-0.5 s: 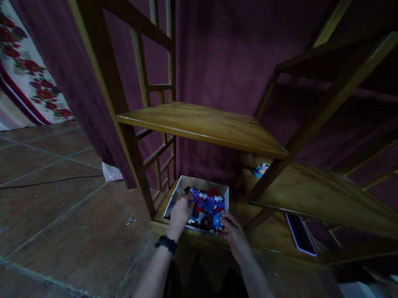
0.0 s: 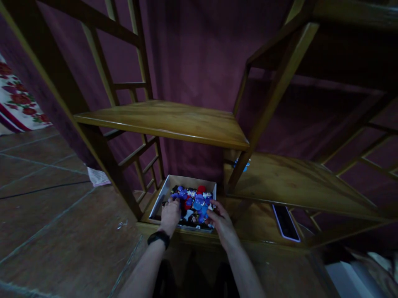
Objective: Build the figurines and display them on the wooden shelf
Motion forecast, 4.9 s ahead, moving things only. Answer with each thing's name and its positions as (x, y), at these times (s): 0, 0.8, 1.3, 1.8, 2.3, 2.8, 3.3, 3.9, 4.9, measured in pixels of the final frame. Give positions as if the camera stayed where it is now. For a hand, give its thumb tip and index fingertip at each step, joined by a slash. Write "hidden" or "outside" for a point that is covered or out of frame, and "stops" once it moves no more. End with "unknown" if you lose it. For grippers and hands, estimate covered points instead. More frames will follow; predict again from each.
cartoon figurine on round blue base: (205, 213) (202, 201) (206, 201) (207, 202) (206, 201) (205, 200) (203, 201) (204, 201) (207, 203)
left hand: (180, 208)/(181, 202) (197, 198)/(199, 202) (202, 198)/(203, 204) (202, 198)/(202, 206) (201, 198)/(202, 206) (201, 199)/(202, 205) (200, 200)/(199, 207) (200, 201)/(201, 209) (205, 203)/(203, 201)
right hand: (209, 210)/(210, 202) (205, 203)/(206, 198) (209, 200)/(208, 199) (210, 200)/(209, 198) (209, 201)/(209, 199) (208, 201)/(208, 198) (205, 205)/(204, 202) (205, 203)/(206, 201) (212, 203)/(210, 201)

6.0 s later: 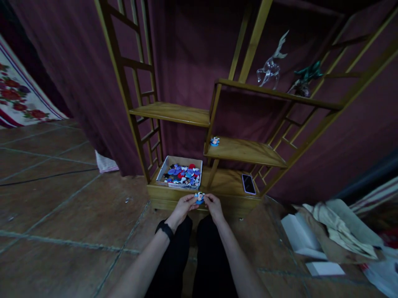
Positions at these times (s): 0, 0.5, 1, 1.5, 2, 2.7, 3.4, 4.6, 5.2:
left hand: (199, 199)/(200, 197) (199, 199)/(200, 199) (199, 199)/(197, 198) (198, 198)/(198, 197) (201, 200)/(199, 198) (201, 200)/(199, 197) (194, 206)/(204, 199) (201, 197)/(202, 196) (201, 198)/(202, 196)

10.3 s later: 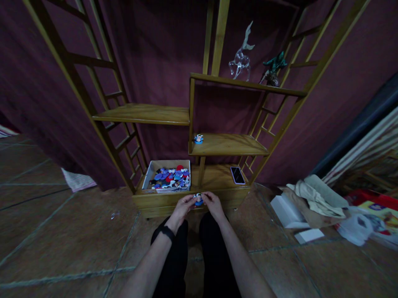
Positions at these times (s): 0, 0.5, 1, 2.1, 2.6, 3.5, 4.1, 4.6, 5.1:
cartoon figurine on round blue base: (198, 199) (199, 199) (198, 198) (200, 194) (203, 159) (193, 193) stops
left hand: (198, 200)/(198, 197) (197, 199)/(198, 196) (195, 198)/(197, 197) (192, 196)/(193, 191) (191, 196)/(192, 192) (190, 195)/(191, 192) (193, 198)/(192, 192) (193, 200)/(192, 191) (192, 198)/(193, 195)
right hand: (203, 196)/(200, 196) (202, 197)/(200, 196) (202, 198)/(200, 196) (204, 192)/(203, 193) (207, 159)/(208, 160) (196, 196)/(196, 191) stops

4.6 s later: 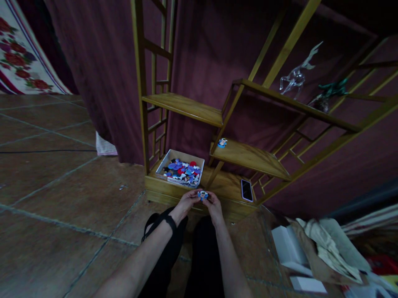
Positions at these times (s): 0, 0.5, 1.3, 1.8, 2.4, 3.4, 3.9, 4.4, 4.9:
cartoon figurine on round blue base: (203, 195) (201, 194) (201, 194) (201, 195) (202, 195) (219, 175) (223, 149) stops
right hand: (203, 199)/(204, 193) (204, 199)/(205, 191) (204, 200)/(206, 193) (203, 201)/(205, 193) (204, 200)/(206, 192) (218, 176)/(219, 172) (222, 150)/(223, 147) stops

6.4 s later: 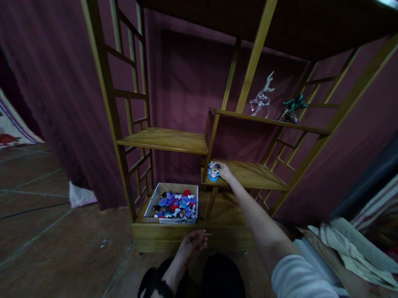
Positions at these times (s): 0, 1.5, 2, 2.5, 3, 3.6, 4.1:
left hand: (205, 236)/(205, 233) (198, 236)/(200, 231) (197, 240)/(199, 233) (162, 218)/(163, 214) (163, 203)/(164, 198) (170, 202)/(169, 196) (171, 195)/(169, 195)

